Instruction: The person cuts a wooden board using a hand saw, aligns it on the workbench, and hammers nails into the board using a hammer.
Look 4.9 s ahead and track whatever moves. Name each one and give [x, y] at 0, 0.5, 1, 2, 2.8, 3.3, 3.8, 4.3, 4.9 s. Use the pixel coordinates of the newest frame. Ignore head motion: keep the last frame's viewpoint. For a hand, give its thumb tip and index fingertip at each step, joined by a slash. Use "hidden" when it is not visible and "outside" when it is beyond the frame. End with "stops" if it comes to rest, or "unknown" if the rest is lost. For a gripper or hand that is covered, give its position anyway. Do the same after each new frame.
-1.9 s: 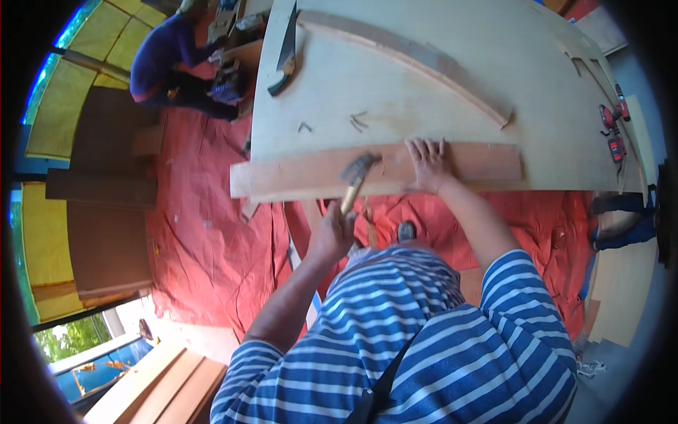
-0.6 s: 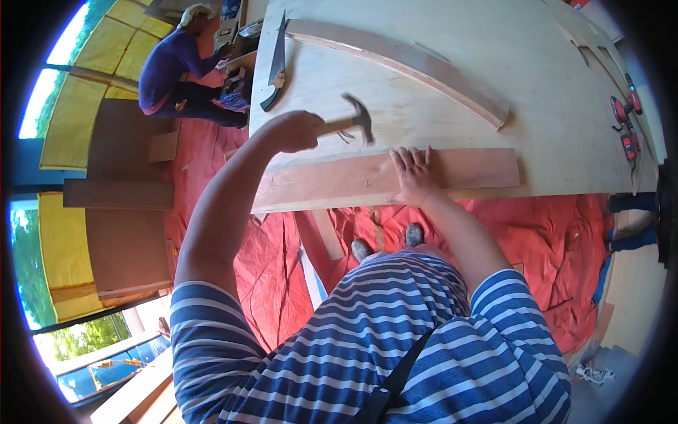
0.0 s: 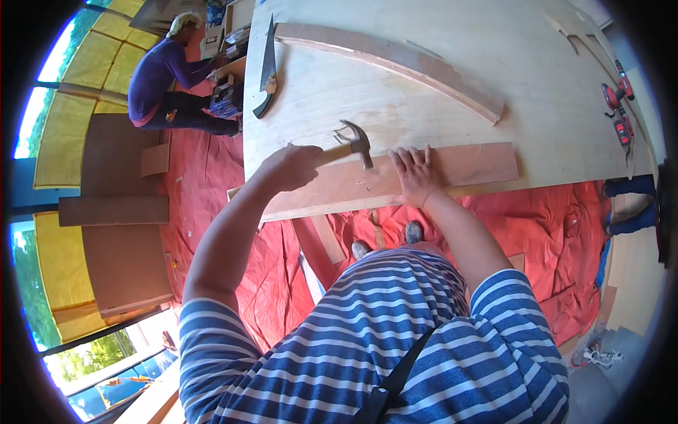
claw hammer with wooden handle: [341, 152] [342, 167] [340, 187] [341, 190] [343, 196] [348, 202] [296, 202] [297, 204] [302, 205]
left hand: [313, 173]/[320, 156] [327, 203]/[322, 183] [330, 216]/[324, 205] [334, 221]/[325, 210] [339, 226]/[328, 215] [339, 227]/[330, 218] [294, 224]/[291, 224] [297, 224]/[295, 222] [305, 227]/[301, 226]

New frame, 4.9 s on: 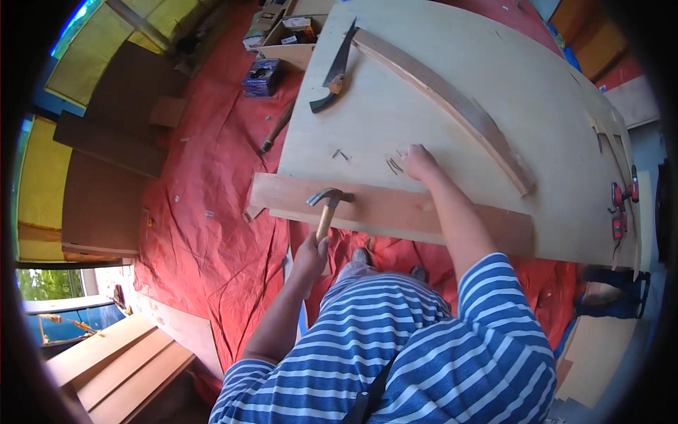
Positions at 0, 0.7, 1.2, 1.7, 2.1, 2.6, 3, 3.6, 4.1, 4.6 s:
claw hammer with wooden handle: [326, 216] [407, 223] [422, 218] [422, 217] [423, 219] [422, 214] [414, 210] [354, 204] [428, 198] [440, 208]
thin metal nail: [403, 154] [445, 215] [447, 214] [447, 215] [446, 215] [446, 214] [444, 214] [458, 203] stops
left hand: [326, 239]/[319, 237] [398, 245]/[387, 237] [410, 241]/[402, 224] [410, 238]/[402, 223] [411, 238]/[404, 222] [411, 237]/[402, 223] [401, 230]/[390, 220] [353, 225]/[343, 223] [416, 225]/[404, 215] [428, 226]/[418, 217]
right hand: [405, 160]/[409, 162] [443, 215]/[447, 213] [442, 213]/[445, 216] [443, 213]/[444, 215] [442, 214]/[443, 215] [445, 213]/[445, 215] [441, 212]/[443, 213] [447, 200]/[448, 197] stops

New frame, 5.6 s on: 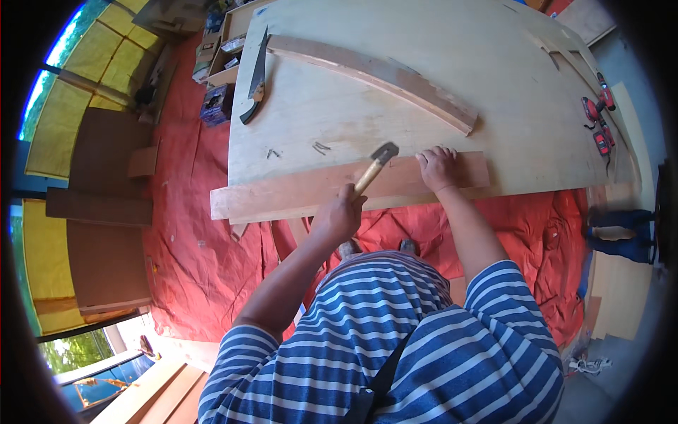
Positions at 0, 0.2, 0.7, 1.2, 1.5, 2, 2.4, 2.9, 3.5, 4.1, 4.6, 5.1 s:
claw hammer with wooden handle: [370, 174] [368, 168] [369, 180] [372, 170] [370, 174] [364, 182] [361, 180] [371, 179] [375, 181] [298, 194] [286, 201] [302, 199]
thin metal nail: [321, 146] [321, 146] [321, 146] [321, 146] [321, 146] [321, 146] [321, 146] [321, 146] [321, 146] [321, 146] [321, 146] [356, 184]
left hand: [358, 198]/[349, 190] [362, 194]/[351, 187] [361, 199]/[351, 194] [366, 199]/[354, 194] [366, 200]/[355, 197] [371, 207]/[358, 206] [364, 202]/[351, 199] [372, 206]/[357, 201] [369, 202]/[358, 203] [301, 216]/[294, 218] [292, 221]/[286, 223] [302, 225]/[294, 224]
right hand: [418, 156]/[422, 156] [418, 156]/[422, 158] [416, 155]/[420, 156] [416, 153]/[420, 155] [416, 156]/[419, 157] [413, 154]/[417, 156] [414, 151]/[418, 154] [416, 155]/[419, 158] [416, 153]/[420, 155] [386, 145]/[389, 145] [343, 148]/[345, 149] [373, 186]/[376, 185]

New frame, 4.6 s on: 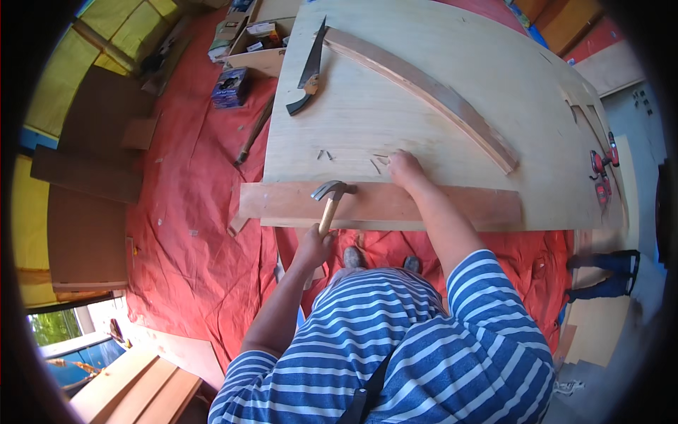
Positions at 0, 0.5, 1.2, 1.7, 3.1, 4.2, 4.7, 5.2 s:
claw hammer with wooden handle: [329, 209] [352, 211] [394, 208] [391, 209] [392, 213] [493, 216] stops
thin metal nail: [381, 161] [417, 205] [417, 204] [415, 204] [500, 210] [505, 214] [503, 215] hidden
left hand: [336, 231]/[324, 232] [351, 238]/[338, 235] [387, 228]/[371, 233] [384, 227]/[370, 232] [388, 232]/[374, 236] [485, 232]/[471, 233] [484, 235]/[470, 235] [490, 236]/[476, 234]
right hand: [392, 164]/[392, 164] [420, 207]/[422, 206] [416, 204]/[417, 204] [416, 203]/[417, 204] [481, 203]/[480, 202] [487, 210]/[487, 210] [485, 209]/[484, 208] [496, 192]/[502, 182]

